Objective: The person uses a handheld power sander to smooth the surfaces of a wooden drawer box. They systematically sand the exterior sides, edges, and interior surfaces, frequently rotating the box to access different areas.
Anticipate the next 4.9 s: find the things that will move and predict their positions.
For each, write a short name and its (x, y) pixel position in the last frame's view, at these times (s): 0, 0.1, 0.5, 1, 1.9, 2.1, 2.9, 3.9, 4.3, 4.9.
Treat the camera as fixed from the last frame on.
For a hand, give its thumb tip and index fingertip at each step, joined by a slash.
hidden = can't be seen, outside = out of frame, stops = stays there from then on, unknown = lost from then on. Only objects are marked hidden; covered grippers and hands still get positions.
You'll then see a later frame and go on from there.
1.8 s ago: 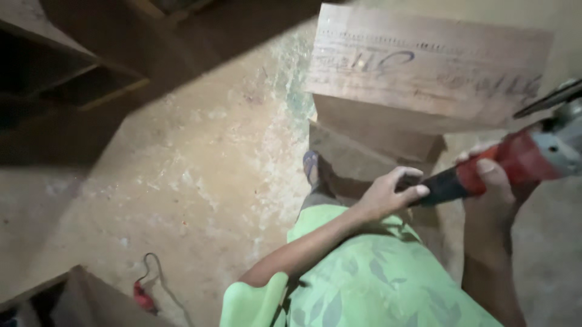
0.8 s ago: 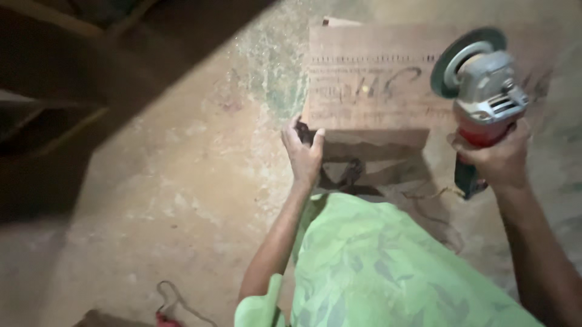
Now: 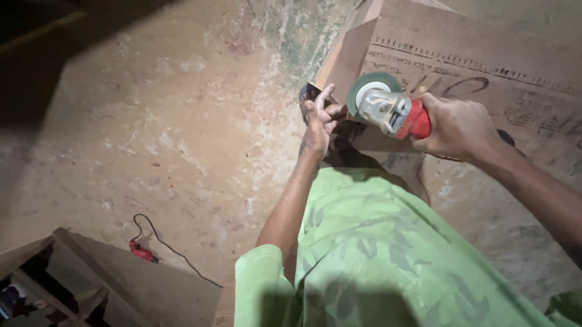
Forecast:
red handheld power sander: (406, 116) (403, 116) (405, 103) (398, 113) outside (440, 31) (478, 72) (392, 165) (455, 177) (477, 177)
wooden drawer box: (473, 86) (473, 84) (472, 77) (473, 84) (477, 99) (479, 102) (470, 97) (459, 108) (455, 103) (460, 110)
left hand: (305, 102)/(331, 86) (303, 103)/(330, 85) (300, 103)/(328, 85) (301, 102)/(328, 85) (313, 99)/(330, 87) (319, 98)/(330, 88) (339, 71)/(337, 63) (378, 7)/(378, 13) (375, 8)/(372, 19) (379, 7)/(381, 18)
right hand: (415, 141)/(424, 106) (414, 142)/(421, 106) (415, 130)/(430, 94) (409, 139)/(422, 105) (445, 34)/outside (436, 70)/(463, 27) (451, 100)/(487, 69) (381, 184)/(407, 172) (427, 191)/(460, 183) (439, 184)/(474, 180)

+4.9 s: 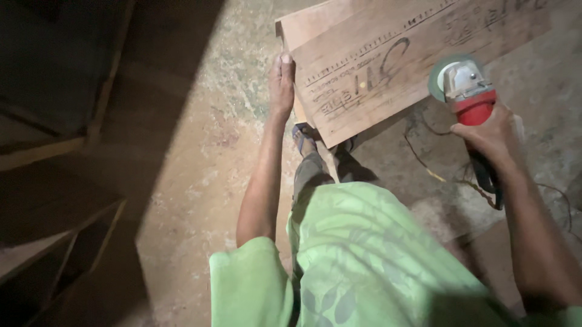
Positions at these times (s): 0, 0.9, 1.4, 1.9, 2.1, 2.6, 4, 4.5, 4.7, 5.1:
red handheld power sander: (473, 102) (390, 109) (463, 76) (417, 68) (441, 48) (428, 39) (424, 37) (516, 7) (414, 61) (538, 22)
wooden drawer box: (414, 62) (416, 59) (409, 56) (415, 48) (408, 52) (408, 47) (398, 56) (395, 61) stops
left hand: (287, 57)/(297, 59) (269, 62)/(283, 58) (269, 62)/(286, 59) (267, 62)/(290, 57) (267, 64)/(290, 59) (267, 64)/(288, 57) (280, 63)/(284, 65) stops
right hand: (447, 131)/(475, 105) (395, 134)/(412, 109) (438, 106)/(463, 83) (408, 100)/(426, 64) (423, 87)/(444, 55) (411, 80)/(434, 43) (438, 63)/(451, 29) (497, 44)/(518, 17) (433, 81)/(444, 54) (516, 54)/(534, 36)

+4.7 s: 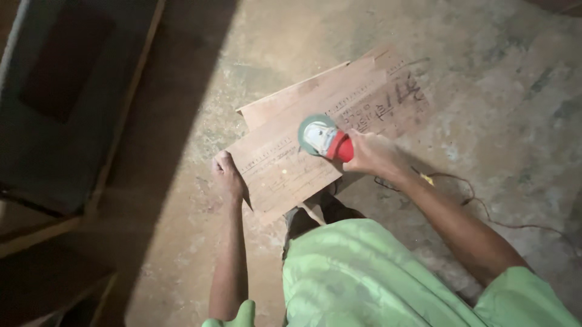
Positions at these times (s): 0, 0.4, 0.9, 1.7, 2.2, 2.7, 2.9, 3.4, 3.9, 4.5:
red handheld power sander: (335, 144) (426, 107) (436, 113) (417, 143) (463, 131) (404, 164) (455, 137) (399, 151) (459, 121) (399, 83)
left hand: (224, 154)/(230, 156) (224, 153)/(231, 157) (223, 154)/(229, 155) (219, 158)/(225, 162) (221, 155)/(227, 158) (219, 155)/(225, 155) (219, 156)/(224, 159) (219, 157)/(224, 159) (282, 113)/(269, 102) (294, 107)/(287, 111)
right hand: (352, 159)/(359, 136) (415, 133)/(429, 116) (423, 140)/(437, 125) (414, 168)/(430, 147) (443, 159)/(459, 142) (407, 188)/(419, 161) (434, 164)/(454, 141) (405, 175)/(413, 151) (453, 145)/(470, 128) (411, 106)/(415, 82)

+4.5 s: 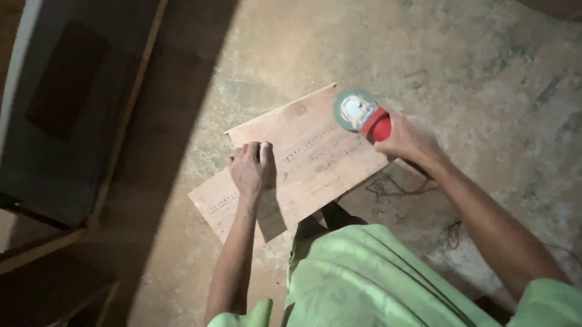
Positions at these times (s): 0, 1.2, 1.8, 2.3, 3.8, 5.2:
red handheld power sander: (371, 121) (385, 116) (408, 116) (419, 125) (447, 153) (218, 250)
wooden drawer box: (293, 171) (300, 164) (302, 164) (306, 165) (313, 165) (240, 299)
left hand: (266, 145)/(260, 147) (266, 145)/(260, 147) (265, 145)/(261, 149) (264, 145)/(258, 147) (263, 145)/(257, 148) (278, 268)/(263, 251)
right hand: (382, 145)/(387, 119) (391, 141)/(398, 110) (407, 145)/(416, 122) (417, 152)/(430, 128) (441, 179)/(453, 154) (249, 300)/(230, 259)

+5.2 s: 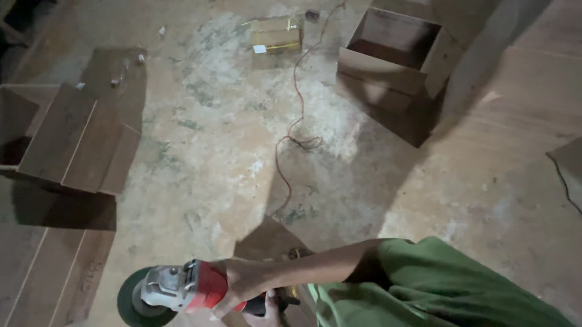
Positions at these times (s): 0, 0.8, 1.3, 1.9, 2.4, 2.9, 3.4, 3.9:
red handheld power sander: (200, 286) (430, 138) (465, 129) (464, 132) (450, 119) (421, 126) (350, 170) (306, 210)
wooden drawer box: (214, 318) (214, 318) (264, 196) (268, 194) (262, 170) (261, 136) (245, 153) (235, 178)
left hand: (273, 280)/(257, 271) (369, 179)/(363, 154) (259, 111)/(247, 116) (268, 115)/(256, 128) (212, 185)/(221, 191) (192, 229)/(204, 217) (168, 235)/(194, 224) (191, 239)/(179, 237)
right hand: (219, 315)/(197, 289) (411, 150)/(413, 138) (444, 142)/(453, 130) (443, 147)/(452, 133) (435, 132)/(444, 117) (404, 143)/(411, 125) (352, 194)/(349, 167) (327, 224)/(306, 195)

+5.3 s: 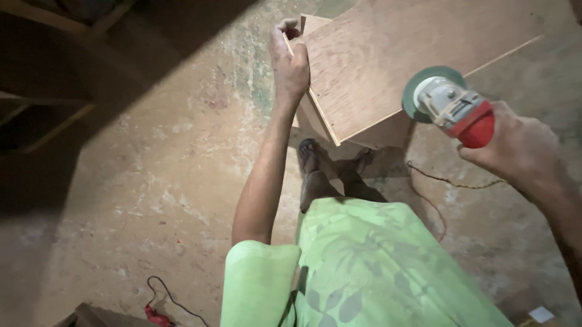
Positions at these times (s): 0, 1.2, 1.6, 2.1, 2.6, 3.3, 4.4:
red handheld power sander: (464, 116) (473, 146) (458, 147) (375, 159) (414, 156) (558, 131) (556, 165)
wooden drawer box: (405, 59) (403, 59) (397, 65) (389, 72) (382, 71) (368, 75) (375, 76)
left hand: (298, 45)/(293, 23) (320, 112)/(290, 92) (306, 113)/(293, 89) (296, 111)/(276, 82) (287, 116)/(273, 94) (276, 114)/(267, 92) (378, 15)/(359, 1)
right hand: (458, 151)/(486, 107) (457, 172)/(483, 151) (448, 176)/(475, 145) (385, 188)/(396, 154) (420, 186)/(439, 155) (538, 164)/(571, 142) (536, 185)/(563, 165)

